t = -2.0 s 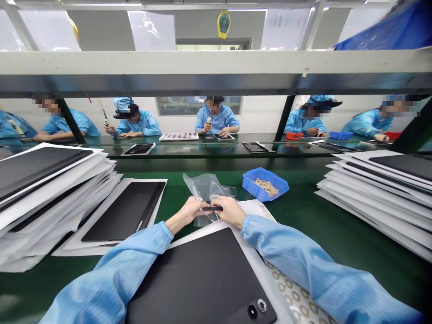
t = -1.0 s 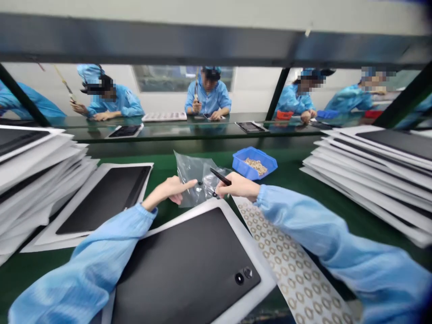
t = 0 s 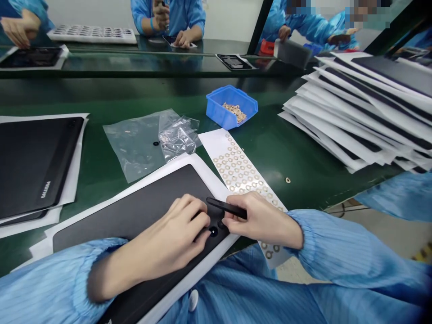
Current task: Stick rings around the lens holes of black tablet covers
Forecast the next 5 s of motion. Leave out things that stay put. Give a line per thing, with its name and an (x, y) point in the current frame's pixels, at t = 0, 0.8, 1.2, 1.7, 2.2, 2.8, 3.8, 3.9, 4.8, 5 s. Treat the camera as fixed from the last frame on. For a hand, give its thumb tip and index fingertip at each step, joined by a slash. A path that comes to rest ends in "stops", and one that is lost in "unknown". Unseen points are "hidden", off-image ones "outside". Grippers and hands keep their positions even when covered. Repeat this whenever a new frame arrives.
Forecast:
black tweezers: (227, 208) (257, 209) (257, 210) (256, 211) (255, 210) (254, 201) (255, 202) (254, 202) (200, 137) (81, 133)
left hand: (208, 229)/(208, 232) (203, 234)/(221, 230) (205, 234)/(221, 230) (205, 234)/(220, 231) (206, 237)/(221, 232) (205, 236)/(220, 232) (208, 235)/(217, 234) (208, 235)/(216, 234) (208, 238)/(211, 237) (209, 241)/(211, 235)
right hand: (229, 221)/(236, 225) (230, 212)/(235, 218) (230, 210)/(235, 217) (229, 213)/(236, 220) (229, 214)/(235, 219) (228, 213)/(234, 213) (229, 216)/(228, 214) (229, 216)/(230, 215) (170, 163)/(184, 164) (48, 155)/(71, 153)

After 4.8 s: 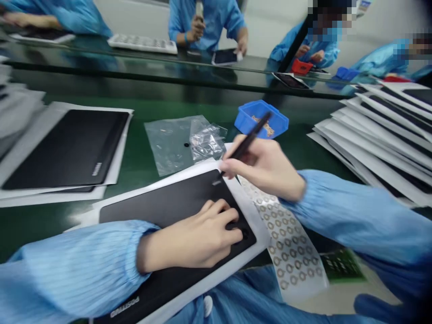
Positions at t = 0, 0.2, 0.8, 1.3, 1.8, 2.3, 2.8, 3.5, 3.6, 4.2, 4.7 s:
black tweezers: (246, 145) (138, 126) (160, 132) (238, 158) (243, 160) (264, 146) (276, 167) (284, 140) (284, 141) (303, 144) (272, 201)
black tablet cover: (170, 237) (170, 237) (170, 237) (170, 237) (186, 226) (84, 144) (78, 153) stops
white foam sheet: (174, 234) (174, 234) (174, 234) (174, 234) (195, 223) (91, 141) (81, 154) stops
white sheet of ring stickers: (280, 229) (280, 229) (280, 229) (280, 229) (280, 229) (280, 229) (287, 218) (280, 185) stops
tan ring sticker: hidden hidden hidden hidden hidden hidden hidden hidden hidden (271, 162) (249, 229)
left hand: (230, 242)/(232, 242) (230, 246)/(232, 240) (232, 245)/(232, 238) (201, 183)/(203, 172) (196, 171)/(187, 177) (64, 93)/(60, 94) (148, 112)/(142, 121) (264, 176)/(262, 161) (264, 175)/(264, 160) (262, 166)/(259, 153) (238, 235)/(248, 229)
right hand: (213, 164)/(224, 167) (112, 140)/(127, 142) (151, 145)/(155, 145) (232, 163)/(241, 171) (232, 170)/(245, 176) (248, 152)/(248, 170) (265, 166)/(269, 183) (271, 136)/(273, 142) (271, 137)/(274, 142) (283, 144)/(284, 153) (259, 201)/(260, 208)

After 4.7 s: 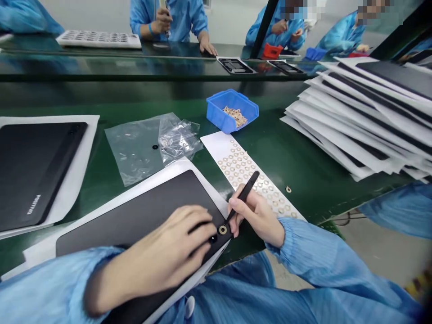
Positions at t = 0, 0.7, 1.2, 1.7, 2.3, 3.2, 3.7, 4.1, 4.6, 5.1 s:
black tweezers: (243, 195) (243, 196) (246, 199) (258, 205) (261, 209) (182, 130) (162, 134) (166, 127) (165, 127) (164, 131)
clear plastic bag: (142, 147) (142, 147) (142, 147) (142, 147) (142, 147) (146, 146) (152, 148) (151, 143) (148, 131) (149, 137)
tan ring sticker: (223, 229) (222, 230) (222, 230) (224, 235) (226, 242) hidden hidden hidden hidden hidden
left hand: (209, 239)/(221, 229) (209, 253)/(225, 242) (208, 251)/(224, 237) (210, 250)/(225, 231) (211, 246)/(221, 233) (145, 153)/(146, 155) (120, 140)/(116, 139) (111, 132)/(112, 133) unknown
right hand: (229, 199)/(234, 205) (228, 201)/(234, 206) (229, 205)/(234, 211) (237, 210)/(238, 213) (242, 217)/(244, 222) (176, 134)/(184, 134) (155, 141)/(160, 141) (159, 131)/(162, 129) (156, 132)/(157, 130) (154, 139)/(159, 142)

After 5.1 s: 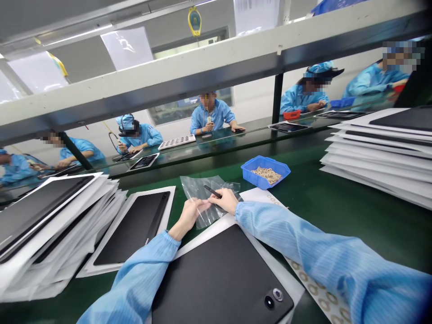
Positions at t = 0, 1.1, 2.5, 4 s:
black tweezers: (214, 193) (219, 192) (297, 254) outside
small black lens disc: hidden (218, 207) (277, 293) hidden
right hand: (208, 199)/(211, 201) (221, 207)/(225, 211) (282, 264)/(292, 287) (291, 303)/(293, 302)

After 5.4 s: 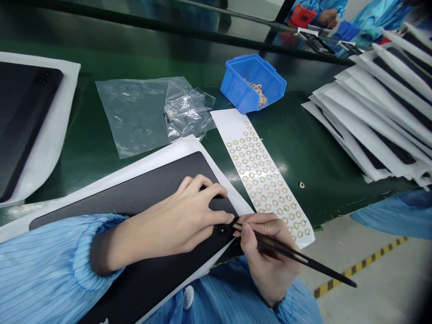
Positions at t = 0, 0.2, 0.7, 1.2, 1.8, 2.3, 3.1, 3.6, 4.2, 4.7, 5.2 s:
black tweezers: (294, 255) (293, 251) (296, 252) (291, 252) (198, 111) (159, 80) (224, 138) (238, 125) (308, 132) (279, 114) (278, 110)
black tablet cover: (138, 232) (138, 232) (138, 232) (138, 232) (138, 232) (138, 232) (166, 230) (166, 224) outside outside outside
white foam sheet: (140, 228) (140, 228) (140, 228) (140, 228) (140, 228) (140, 228) (172, 222) (177, 210) outside outside outside
left hand: (215, 219)/(232, 222) (215, 219)/(231, 222) (214, 219)/(231, 222) (212, 218)/(230, 221) (213, 220)/(229, 220) (212, 215)/(227, 212) (145, 161)/(145, 175) (81, 131)/(92, 138) outside (246, 156)/(248, 138) (247, 156)/(248, 140)
right hand: (242, 228)/(250, 233) (244, 230)/(251, 234) (246, 229)/(252, 233) (242, 228)/(247, 235) (161, 132)/(177, 142) (142, 108)/(162, 125) (206, 154)/(218, 156) (217, 133)/(226, 151) (291, 117)/(272, 155) (266, 104)/(265, 114) (267, 101)/(266, 108)

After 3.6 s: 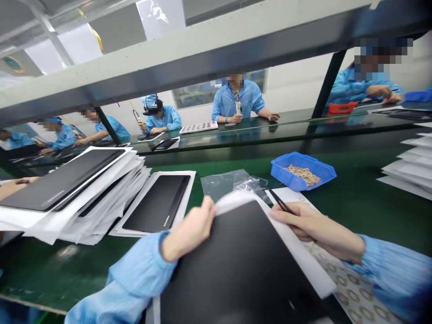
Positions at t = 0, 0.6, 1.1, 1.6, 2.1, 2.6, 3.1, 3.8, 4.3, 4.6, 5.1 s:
black tweezers: (282, 204) (361, 212) (335, 193) (334, 189) (338, 191) (316, 275) (316, 275) (319, 278) (339, 291) (339, 295) (366, 274)
black tablet cover: (240, 274) (158, 197) stops
white foam sheet: (247, 267) (160, 199) stops
tan ring sticker: hidden hidden hidden hidden (308, 204) (297, 315) (296, 314) (296, 312) (303, 306) (308, 302) (317, 295)
left hand: (207, 203)/(207, 206) (160, 175)/(152, 181) (310, 231)/(309, 214) (312, 231)/(309, 215) (312, 232)/(308, 217) (290, 234)/(292, 235) outside outside outside/(299, 317) outside/(298, 319) (276, 321)/(288, 319)
right hand: (269, 209)/(280, 221) (333, 199)/(335, 232) (315, 186)/(321, 192) (316, 183)/(321, 187) (316, 184)/(321, 193) (295, 273)/(304, 285) (296, 278)/(305, 288) (296, 281)/(306, 293) (311, 293)/(313, 295) (308, 301)/(311, 298) (337, 273)/(338, 280)

